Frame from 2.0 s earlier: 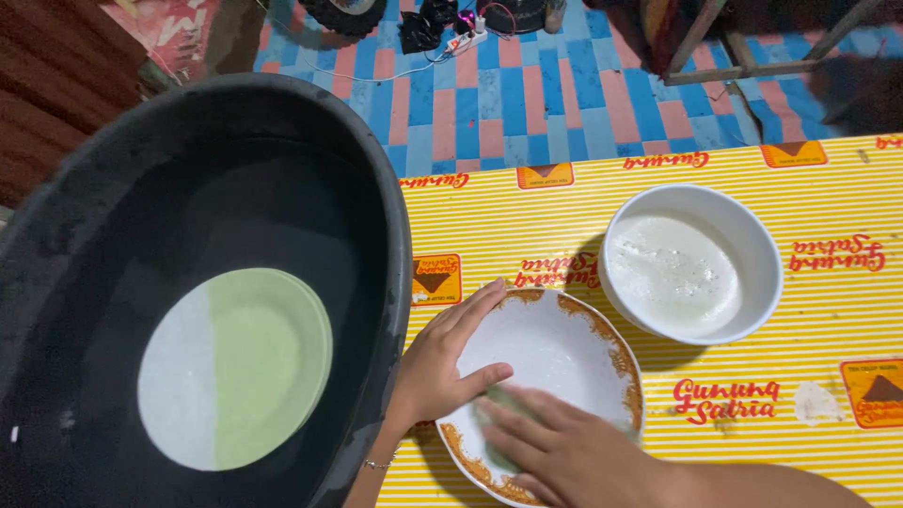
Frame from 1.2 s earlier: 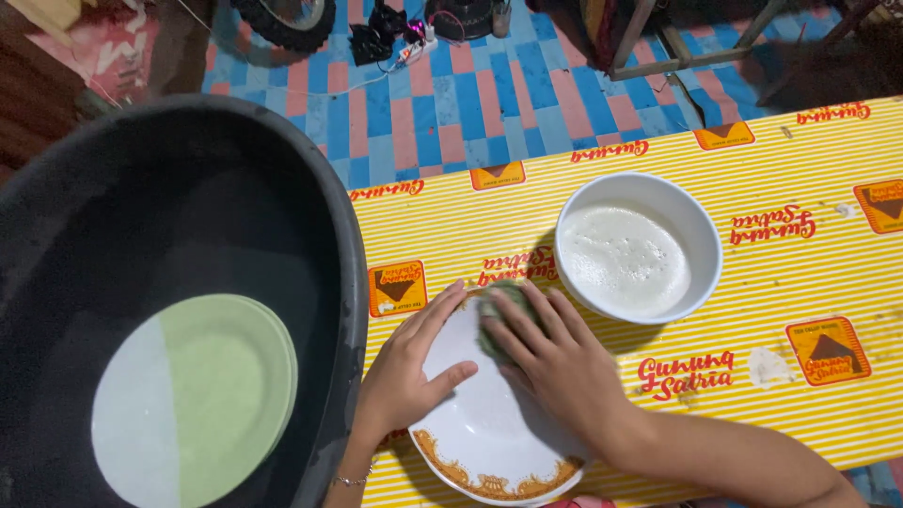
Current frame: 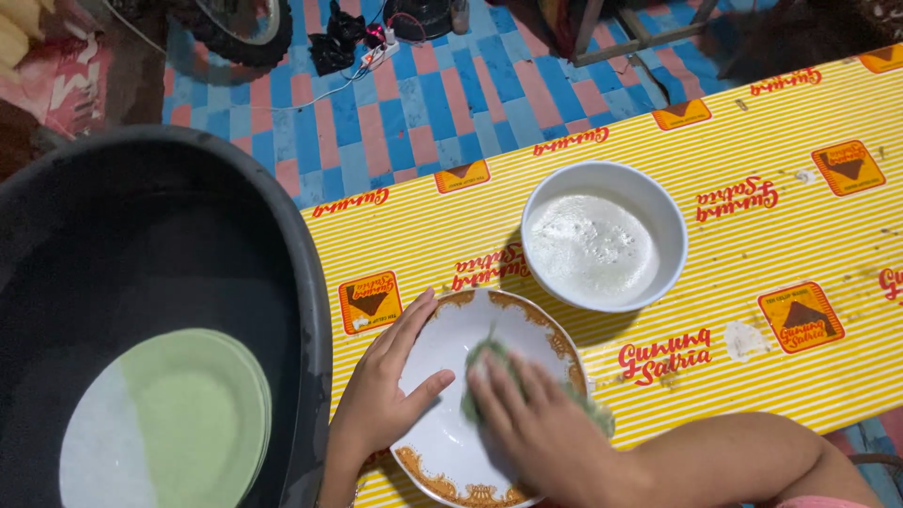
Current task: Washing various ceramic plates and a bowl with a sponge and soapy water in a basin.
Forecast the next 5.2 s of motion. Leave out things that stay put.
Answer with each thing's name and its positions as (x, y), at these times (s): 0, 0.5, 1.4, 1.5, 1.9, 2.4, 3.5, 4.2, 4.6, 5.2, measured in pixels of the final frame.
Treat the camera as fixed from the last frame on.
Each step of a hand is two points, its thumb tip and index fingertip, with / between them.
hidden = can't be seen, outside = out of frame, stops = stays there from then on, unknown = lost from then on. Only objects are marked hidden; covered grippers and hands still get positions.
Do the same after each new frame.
green scouring sponge: (522, 394) (532, 385) (509, 338) (531, 377) (510, 336) (500, 324) (499, 345) (491, 425) (521, 351) (492, 369)
right hand: (504, 413)/(486, 356) (508, 410)/(486, 358) (470, 380)/(446, 332) (501, 412)/(470, 356) (480, 380)/(448, 329) (471, 371)/(441, 319) (476, 385)/(451, 332) (494, 469)/(441, 422) (496, 389)/(472, 339) (480, 418)/(446, 374)

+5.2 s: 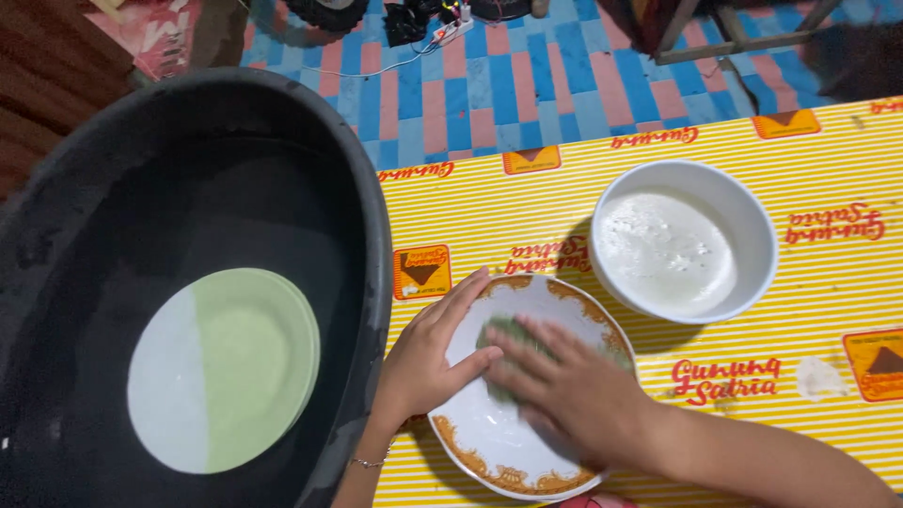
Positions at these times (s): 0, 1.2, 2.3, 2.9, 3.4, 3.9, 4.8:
green scouring sponge: (539, 357) (509, 432) (511, 420) (495, 387) (512, 412) (509, 419) (553, 378)
right hand: (521, 404)/(492, 355) (505, 483)/(463, 427) (501, 459)/(466, 399) (506, 431)/(463, 380) (503, 467)/(461, 413) (510, 468)/(461, 418) (543, 397)/(519, 341)

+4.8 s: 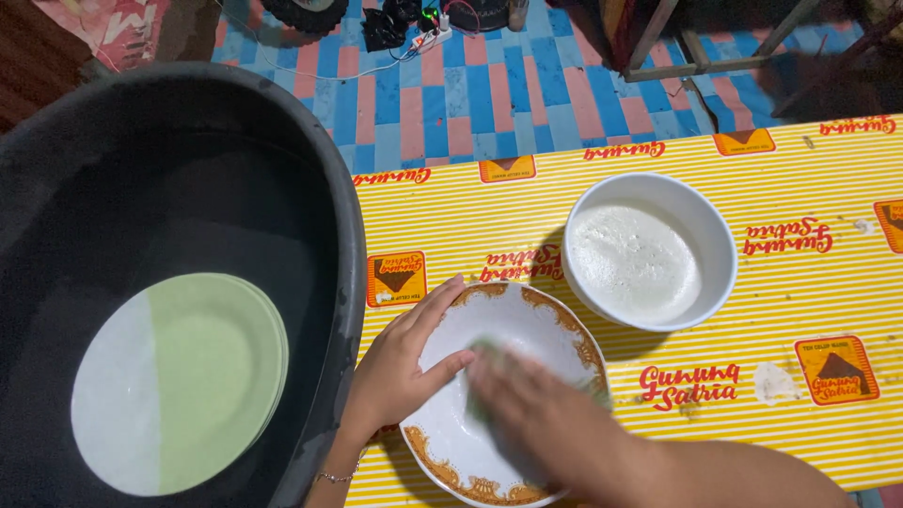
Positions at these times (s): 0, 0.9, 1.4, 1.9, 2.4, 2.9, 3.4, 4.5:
green scouring sponge: (525, 387) (507, 324) (498, 323) (497, 325) (492, 326) (483, 349) (474, 382) (489, 329)
right hand: (516, 406)/(492, 350) (479, 378)/(457, 323) (479, 386)/(452, 331) (472, 397)/(447, 347) (476, 398)/(448, 341) (475, 412)/(448, 361) (468, 438)/(430, 386) (471, 393)/(450, 341)

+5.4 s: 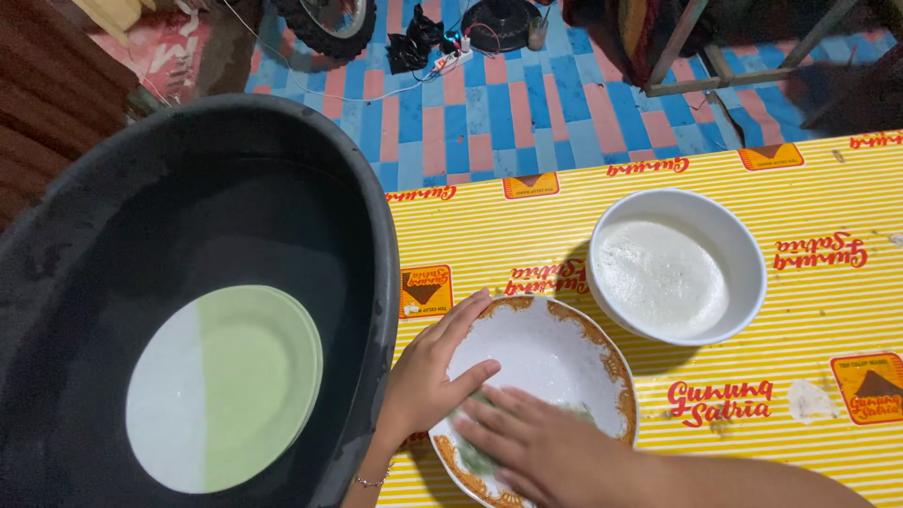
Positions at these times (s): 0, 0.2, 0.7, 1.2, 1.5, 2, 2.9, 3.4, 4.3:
green scouring sponge: (511, 433) (543, 330) (535, 341) (506, 381) (512, 387) (539, 353) (511, 402) (498, 425) (548, 381)
right hand: (504, 478)/(470, 420) (512, 386)/(491, 329) (505, 403)/(483, 349) (512, 443)/(466, 397) (511, 420)/(484, 365) (519, 399)/(500, 353) (498, 461)/(459, 411) (495, 473)/(451, 426) (526, 412)/(504, 352)

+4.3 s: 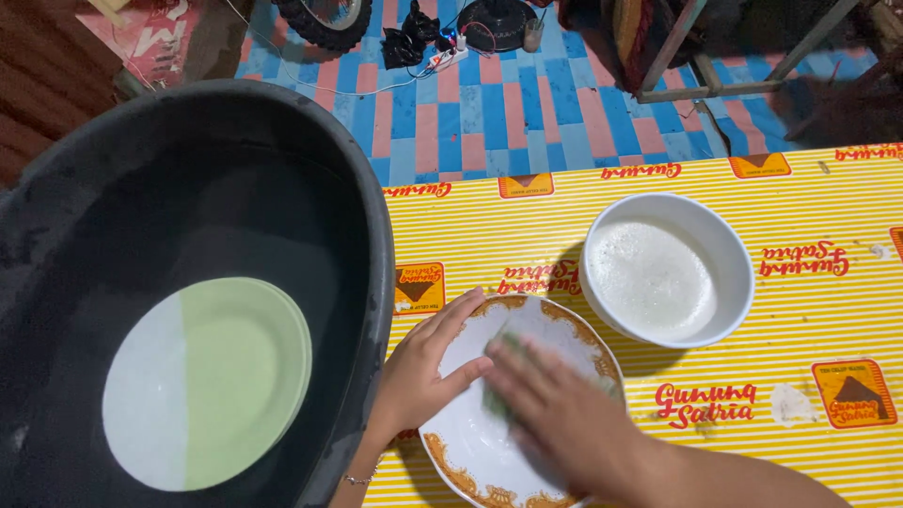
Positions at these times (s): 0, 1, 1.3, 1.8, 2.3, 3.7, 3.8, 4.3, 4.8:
green scouring sponge: (539, 381) (542, 340) (494, 415) (505, 430) (509, 438) (558, 333) (561, 365) (560, 349) (551, 334)
right hand: (517, 412)/(497, 352) (521, 375)/(497, 322) (489, 464)/(445, 411) (508, 486)/(458, 422) (507, 477)/(461, 420) (514, 371)/(508, 309) (525, 398)/(525, 335) (536, 382)/(516, 320) (514, 372)/(500, 317)

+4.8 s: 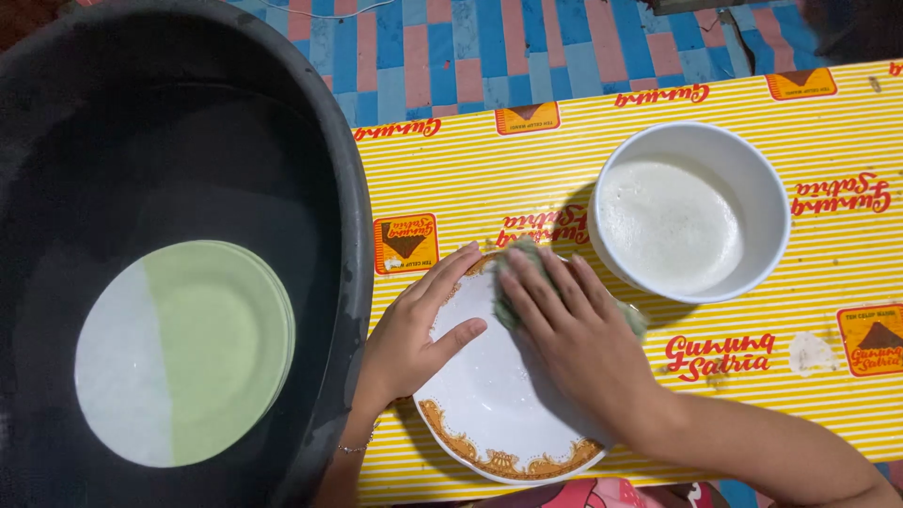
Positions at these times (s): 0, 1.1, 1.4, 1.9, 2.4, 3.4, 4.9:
green scouring sponge: (555, 294) (544, 294) (498, 401) (527, 404) (543, 385) (559, 291) (490, 365)
right hand: (514, 334)/(499, 276) (504, 339)/(486, 279) (490, 448)/(453, 386) (535, 440)/(486, 374) (529, 414)/(506, 346) (513, 338)/(492, 279) (491, 431)/(444, 378)

